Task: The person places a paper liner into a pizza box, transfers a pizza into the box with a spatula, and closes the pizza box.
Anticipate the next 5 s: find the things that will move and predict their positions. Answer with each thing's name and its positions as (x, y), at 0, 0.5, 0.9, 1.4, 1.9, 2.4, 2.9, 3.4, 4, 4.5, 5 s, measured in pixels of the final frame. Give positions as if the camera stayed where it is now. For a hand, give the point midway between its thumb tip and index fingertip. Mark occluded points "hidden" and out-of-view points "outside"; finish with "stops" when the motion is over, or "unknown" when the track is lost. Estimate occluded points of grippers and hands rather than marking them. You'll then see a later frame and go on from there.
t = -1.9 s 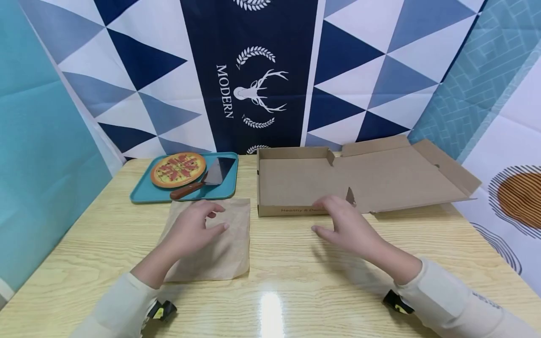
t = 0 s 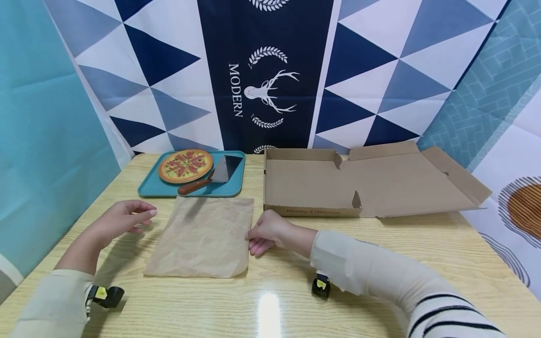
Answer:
brown paper liner: (205, 237) (213, 238) (229, 234) (250, 226) (266, 216) (271, 202) (277, 187) (287, 169) (305, 159) (318, 154) (321, 155)
left hand: (165, 211) (160, 213) (173, 216) (194, 218) (215, 209) (232, 200) (236, 190) (250, 173) (262, 167) (265, 173) (271, 183)
right hand: (256, 242) (264, 236) (280, 233) (304, 222) (322, 210) (329, 201) (335, 188) (339, 166) (354, 156) (366, 149) (366, 146)

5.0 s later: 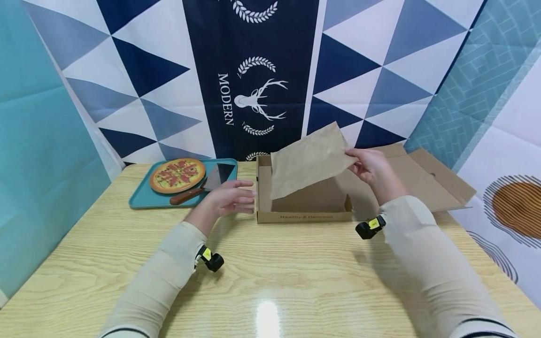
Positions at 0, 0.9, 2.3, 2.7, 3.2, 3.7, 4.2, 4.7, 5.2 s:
brown paper liner: (310, 161) (291, 172) (292, 185) stops
right hand: (354, 150) (331, 154) (328, 173) (333, 175) (331, 179) (331, 185) (327, 177) (318, 178) (299, 191)

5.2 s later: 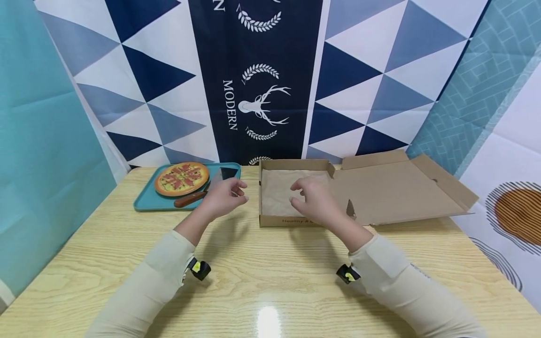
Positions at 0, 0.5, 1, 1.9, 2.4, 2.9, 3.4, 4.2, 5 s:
metal spatula with wooden handle: (205, 193) (205, 193) (205, 193) (205, 193) (205, 193) (205, 193) (206, 191) (215, 184) (220, 188)
left hand: (256, 193) (236, 190) (208, 185) (177, 183) (167, 188) (153, 196) unknown
right hand: (301, 195) (282, 203) (259, 214) (229, 214) (218, 207) (205, 200) (194, 190) (210, 194) (240, 194)

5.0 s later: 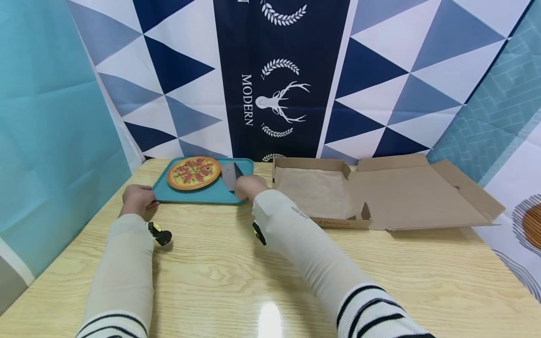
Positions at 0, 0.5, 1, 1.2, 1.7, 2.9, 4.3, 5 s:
metal spatula with wooden handle: (234, 184) (238, 187) (250, 188) (253, 186) hidden (235, 193) (218, 189) (210, 185)
right hand: (254, 191) (265, 187) (284, 187) (280, 189) unknown

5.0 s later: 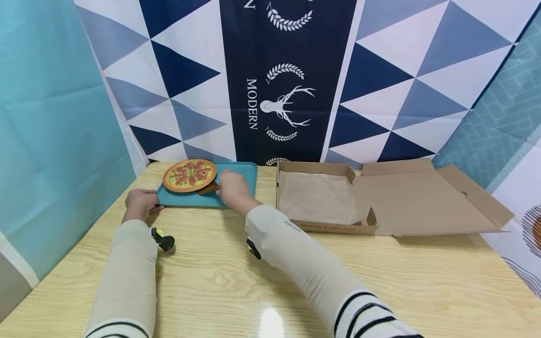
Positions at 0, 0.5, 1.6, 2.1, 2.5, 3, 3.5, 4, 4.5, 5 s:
round toy pizza: (189, 176) (190, 175) (199, 180) (205, 182) (208, 184) (209, 184) (208, 183) (209, 184) (210, 182) (215, 182)
metal spatula with wooden handle: (215, 189) (213, 186) (225, 189) (233, 192) (235, 195) (233, 196) (232, 198) (237, 200) stops
right hand: (230, 186) (228, 187) (241, 190) (251, 195) (250, 196) (250, 200) (248, 204) (252, 216) stops

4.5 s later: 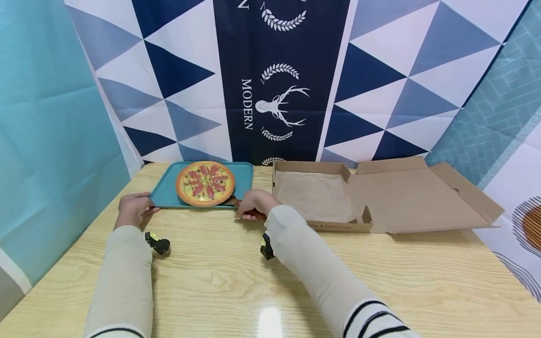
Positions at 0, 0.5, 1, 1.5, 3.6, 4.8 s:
round toy pizza: (205, 183) (211, 183) (211, 181) (217, 180) (288, 176) (321, 187)
metal spatula with wooden handle: (234, 200) (236, 201) (239, 198) (248, 192) (327, 190) (360, 203)
left hand: (159, 200) (159, 200) (159, 200) (159, 201) (158, 198) (245, 201)
right hand: (247, 217) (248, 215) (254, 210) (268, 202) (349, 204) (384, 222)

